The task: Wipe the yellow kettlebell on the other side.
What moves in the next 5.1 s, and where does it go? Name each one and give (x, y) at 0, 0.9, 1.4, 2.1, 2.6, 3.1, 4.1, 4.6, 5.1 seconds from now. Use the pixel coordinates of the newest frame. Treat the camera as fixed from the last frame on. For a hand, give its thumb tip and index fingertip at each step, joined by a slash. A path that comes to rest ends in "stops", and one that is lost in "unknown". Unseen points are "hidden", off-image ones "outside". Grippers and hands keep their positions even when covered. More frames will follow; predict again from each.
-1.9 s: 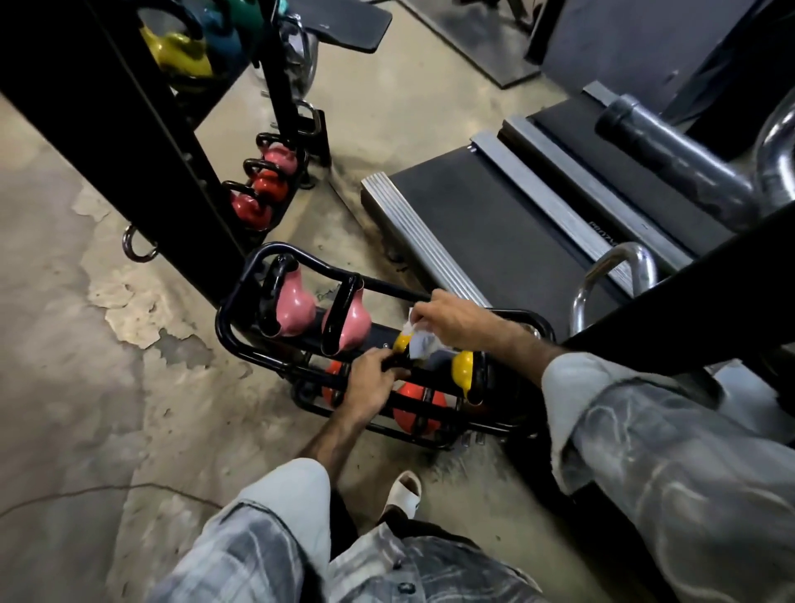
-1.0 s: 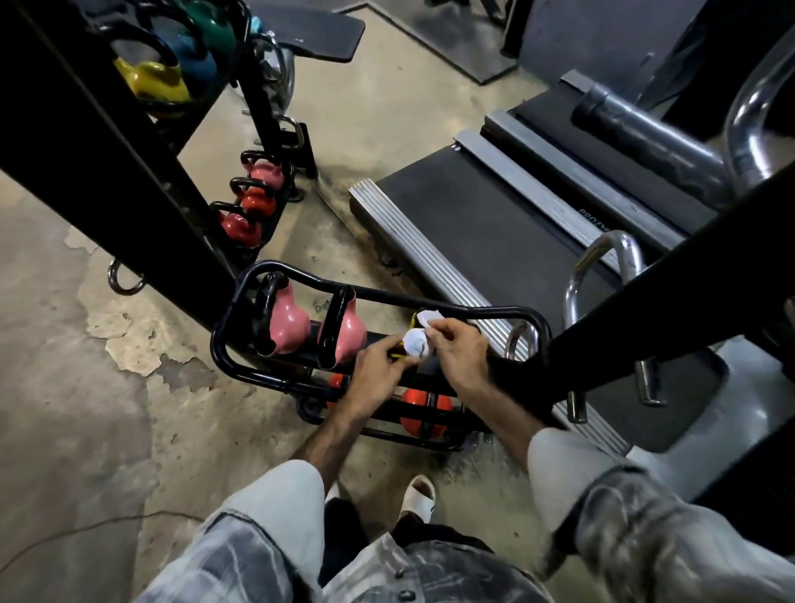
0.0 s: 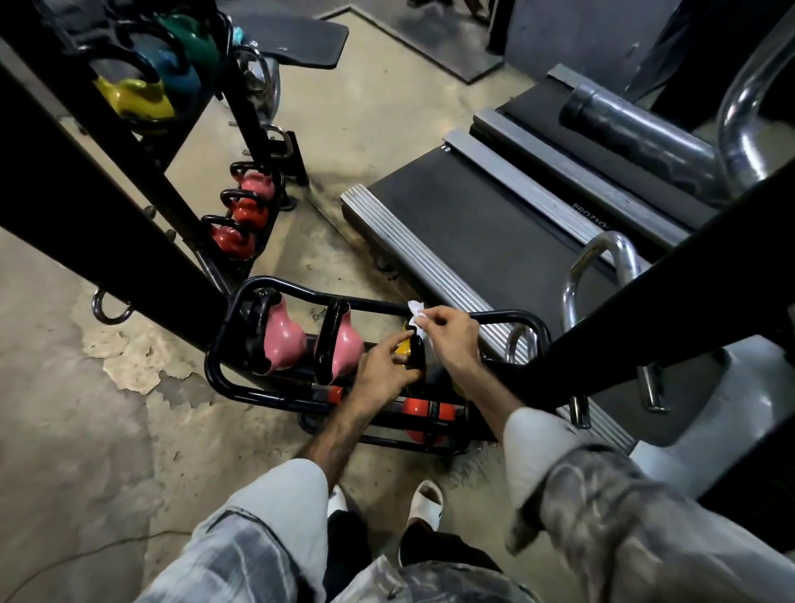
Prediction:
white wipe: (417, 317) (422, 308) (409, 328) (423, 332) (436, 338) (505, 386) (488, 401) (487, 406) (461, 392)
left hand: (425, 377)/(413, 332) (423, 359)/(421, 331) (430, 350)/(418, 343) (429, 356)/(418, 348) (425, 360)/(415, 348) (460, 352)/(475, 342) (481, 360)/(482, 350) (488, 367)/(486, 344) (481, 357)/(481, 344)
right hand: (417, 320)/(417, 319) (414, 325)/(409, 325) (406, 323)/(405, 329) (421, 331)/(419, 341) (434, 331)/(437, 317) (511, 398)/(513, 369) (493, 406)/(490, 398) (487, 417)/(491, 401) (474, 414)/(468, 411)

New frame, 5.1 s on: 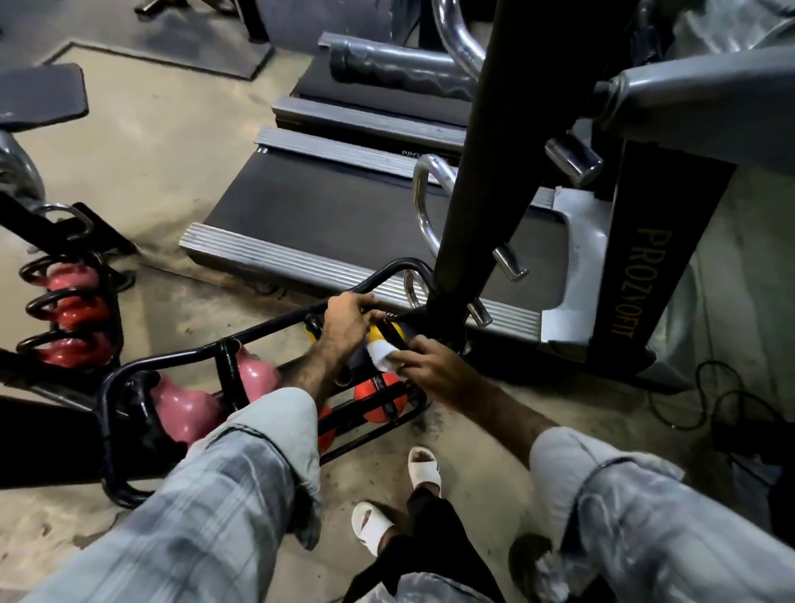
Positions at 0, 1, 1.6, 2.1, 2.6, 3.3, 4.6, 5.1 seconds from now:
white wipe: (383, 354) (381, 338) (408, 332) (378, 309) (380, 309) (357, 316) (374, 307) (374, 302)
left hand: (382, 316)/(377, 304) (381, 314)/(375, 301) (380, 321)/(365, 302) (409, 345)/(401, 346) (408, 342)/(400, 339) (392, 353)/(391, 347) (404, 341)/(392, 323) (394, 347)/(391, 323)
right hand: (402, 365)/(397, 366) (398, 357)/(382, 340) (413, 329)/(409, 321) (386, 311)/(379, 312) (389, 313)/(385, 314) (375, 316)/(364, 323) (389, 315)/(372, 319) (382, 302)/(380, 306)

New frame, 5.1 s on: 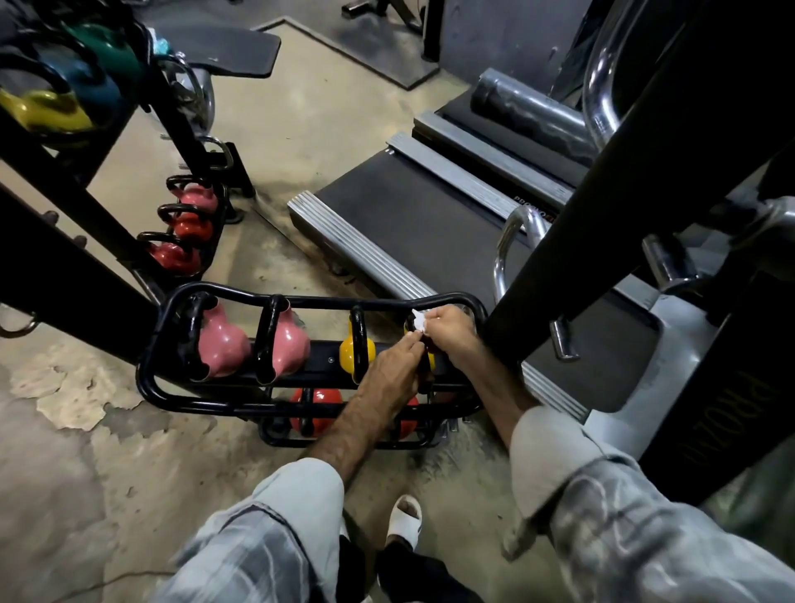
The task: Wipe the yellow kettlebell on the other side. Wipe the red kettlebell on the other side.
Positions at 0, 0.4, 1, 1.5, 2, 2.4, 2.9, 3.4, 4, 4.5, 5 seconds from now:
white wipe: (419, 321) (405, 313) (437, 325) (313, 465) (307, 418) (305, 428) (302, 424) (292, 431) (296, 432) (296, 432) (305, 424)
left hand: (417, 370)/(424, 347) (420, 371)/(422, 351) (405, 359)/(412, 339) (264, 469)/(273, 462) (293, 404)/(302, 393) (302, 402)/(308, 389) (302, 401)/(306, 389) (293, 395)/(304, 388) (292, 395)/(304, 389) (293, 396)/(304, 389) (299, 396)/(305, 389)
right hand: (426, 324)/(422, 327) (415, 307)/(403, 308) (450, 333)/(450, 313) (316, 470)/(319, 453) (311, 420)/(309, 411) (308, 431)/(307, 419) (308, 424)/(307, 413) (295, 431)/(297, 428) (305, 438)/(303, 432) (300, 435)/(299, 434) (309, 425)/(310, 414)

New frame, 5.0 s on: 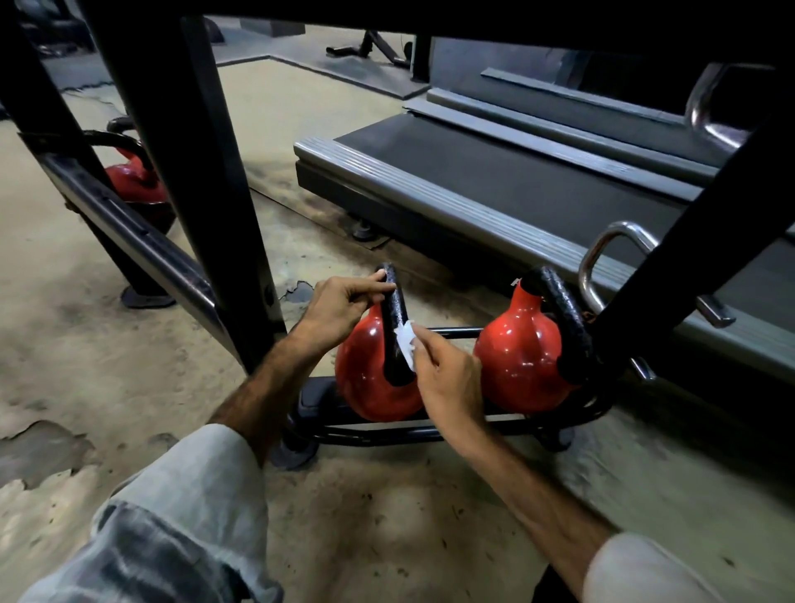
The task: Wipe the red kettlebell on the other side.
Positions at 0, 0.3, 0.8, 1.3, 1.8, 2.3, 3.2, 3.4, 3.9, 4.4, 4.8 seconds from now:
white wipe: (406, 343) (410, 296) (402, 289) (396, 304) (403, 304) (383, 315) (377, 291) (403, 294) (404, 291) (405, 295) (406, 286)
left hand: (379, 299)/(390, 283) (386, 304)/(393, 283) (402, 358)/(406, 335) (400, 358)/(404, 332) (402, 365)/(405, 341) (398, 360)/(403, 338) (396, 357)/(402, 340) (401, 337)/(402, 331) (399, 331)/(390, 293) stops
right hand: (419, 339)/(413, 323) (402, 298)/(387, 304) (402, 293)/(388, 308) (403, 312)/(373, 314) (411, 308)/(407, 299) (374, 303)/(372, 310) (389, 291)/(376, 289) (409, 297)/(405, 288) (396, 282)/(372, 298) (392, 309)/(370, 307) (396, 289)/(383, 294)

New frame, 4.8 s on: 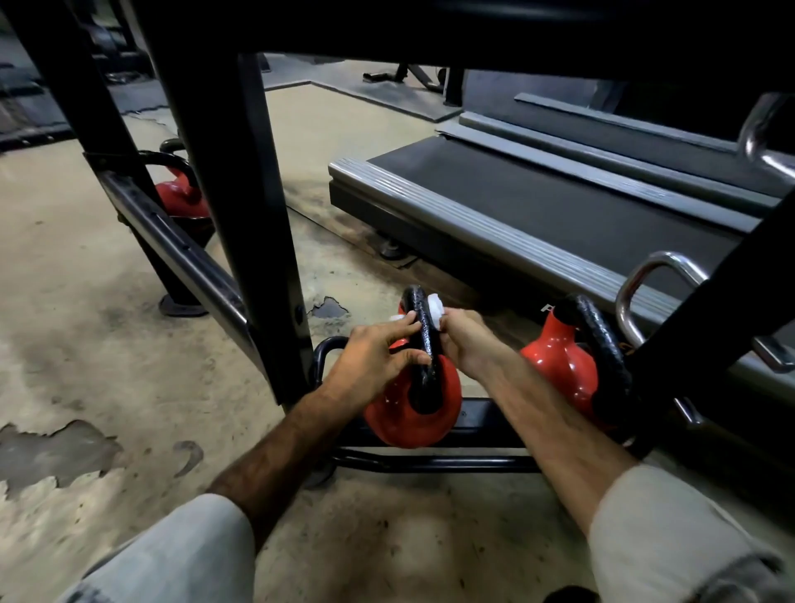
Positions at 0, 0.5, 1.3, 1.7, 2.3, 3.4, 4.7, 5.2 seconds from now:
white wipe: (435, 311) (403, 290) (399, 307) (410, 287) (432, 312) (636, 395) (631, 372) (618, 416)
left hand: (430, 359)/(419, 317) (429, 357)/(418, 317) (429, 357)/(419, 318) (430, 358)/(419, 318) (427, 357)/(418, 316) (618, 358)/(628, 347) (607, 342)/(612, 318) (607, 343)/(610, 317)
right hand: (424, 313)/(411, 317) (404, 285)/(399, 288) (395, 310)/(395, 311) (420, 284)/(415, 278) (415, 315)/(396, 321) (648, 406)/(640, 380) (631, 363)/(611, 379) (616, 430)/(642, 407)

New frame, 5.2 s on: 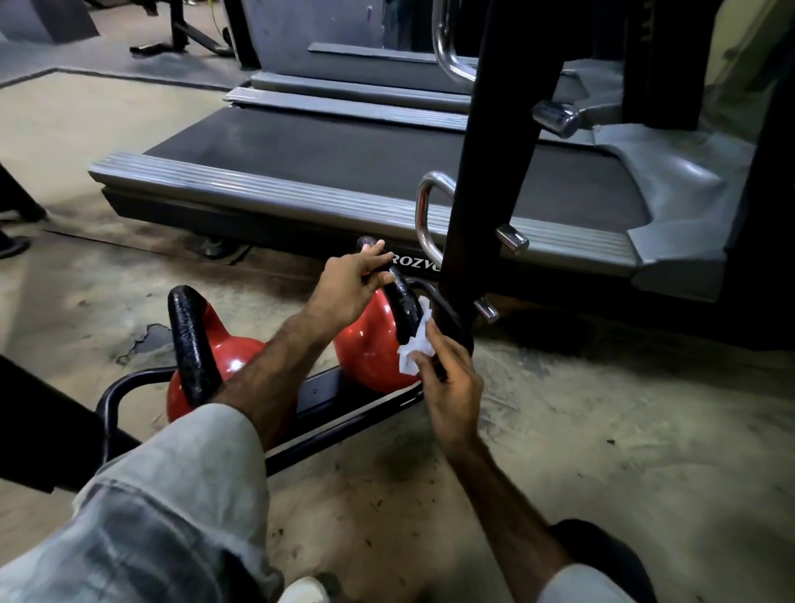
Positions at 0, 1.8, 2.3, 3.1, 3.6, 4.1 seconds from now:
white wipe: (416, 341) (390, 327) (392, 313) (396, 290) (406, 281) (402, 266)
left hand: (389, 277)/(388, 251) (387, 274)/(388, 253) (365, 267)/(384, 252) (364, 267)/(386, 252) (365, 271)/(390, 253) (382, 277)/(380, 254)
right hand: (419, 354)/(432, 324) (416, 337)/(395, 329) unknown

